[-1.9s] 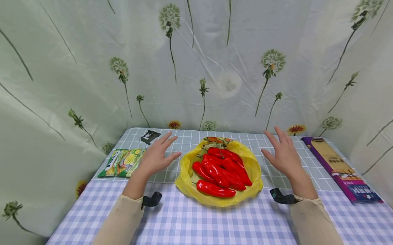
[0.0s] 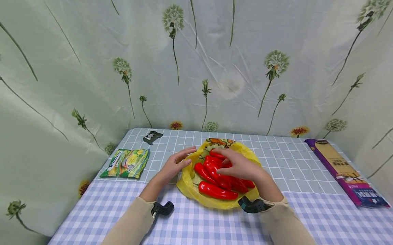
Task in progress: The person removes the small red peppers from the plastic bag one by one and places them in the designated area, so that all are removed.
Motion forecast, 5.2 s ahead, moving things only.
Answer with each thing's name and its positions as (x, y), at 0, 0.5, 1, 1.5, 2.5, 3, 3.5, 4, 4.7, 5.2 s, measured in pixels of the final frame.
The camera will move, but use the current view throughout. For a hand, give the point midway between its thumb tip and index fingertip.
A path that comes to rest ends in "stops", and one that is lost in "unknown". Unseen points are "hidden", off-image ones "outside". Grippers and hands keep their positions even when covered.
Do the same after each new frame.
small red pepper: (214, 172) (214, 172) (214, 173) (215, 170) (232, 150) (248, 140) (261, 140) (266, 145) (270, 154) (267, 155)
right hand: (212, 163) (209, 170) (206, 172) (210, 171) (226, 153) (241, 140) (255, 137) (261, 141) (266, 150) (265, 153)

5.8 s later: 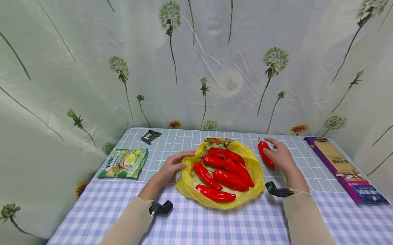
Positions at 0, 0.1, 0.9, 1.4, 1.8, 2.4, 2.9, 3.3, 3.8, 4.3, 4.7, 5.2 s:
small red pepper: (239, 171) (239, 171) (239, 171) (239, 171) (239, 171) (239, 171) (238, 174) (235, 174) (235, 174) (232, 168) (236, 157) (247, 148)
right hand: (264, 145) (264, 143) (249, 135) (233, 147) (229, 157) (231, 163) (229, 167) (227, 170) (226, 171) (224, 161) (228, 151) (240, 141)

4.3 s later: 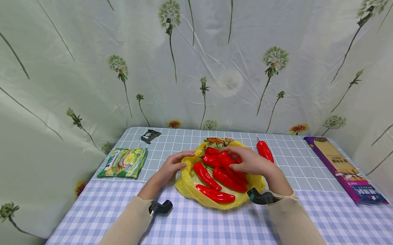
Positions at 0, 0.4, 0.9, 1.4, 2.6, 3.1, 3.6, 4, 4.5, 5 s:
small red pepper: (232, 167) (235, 157) (247, 148) (261, 147) (276, 148) (277, 152) (275, 153) (273, 154) (274, 153) (277, 156)
right hand: (224, 161) (227, 151) (240, 140) (254, 134) (275, 140) (277, 145) (275, 148) (272, 149) (271, 144) (266, 133)

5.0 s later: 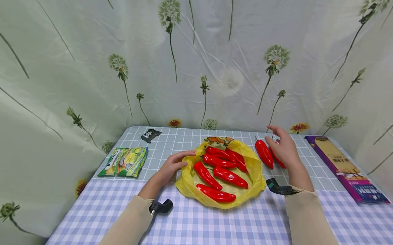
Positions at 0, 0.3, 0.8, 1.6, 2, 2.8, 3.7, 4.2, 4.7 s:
right hand: (266, 132) (260, 132) (248, 135) (231, 150) (226, 160) (222, 174) (218, 179) (219, 179) (220, 169)

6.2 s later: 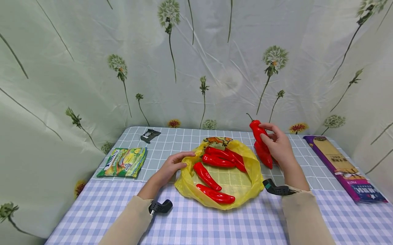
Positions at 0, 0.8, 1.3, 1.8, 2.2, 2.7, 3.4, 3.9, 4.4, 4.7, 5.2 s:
small red pepper: (260, 136) (275, 141) (283, 143) (285, 149) (285, 151) (285, 151) (289, 154) stops
right hand: (259, 129) (275, 134) (284, 137) (287, 144) (288, 147) (288, 148) (282, 138) (267, 129) (244, 136) (229, 147) (215, 161)

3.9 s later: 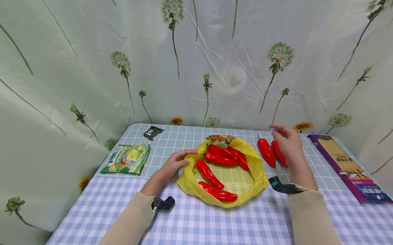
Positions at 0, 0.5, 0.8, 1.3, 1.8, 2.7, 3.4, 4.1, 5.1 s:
small red pepper: (209, 174) (209, 174) (209, 174) (209, 174) (209, 174) (208, 176) (208, 175) (221, 169) (248, 147)
right hand: (271, 128) (247, 134) (232, 146) (218, 159) (209, 168) (203, 173) (203, 172) (220, 167) (243, 143)

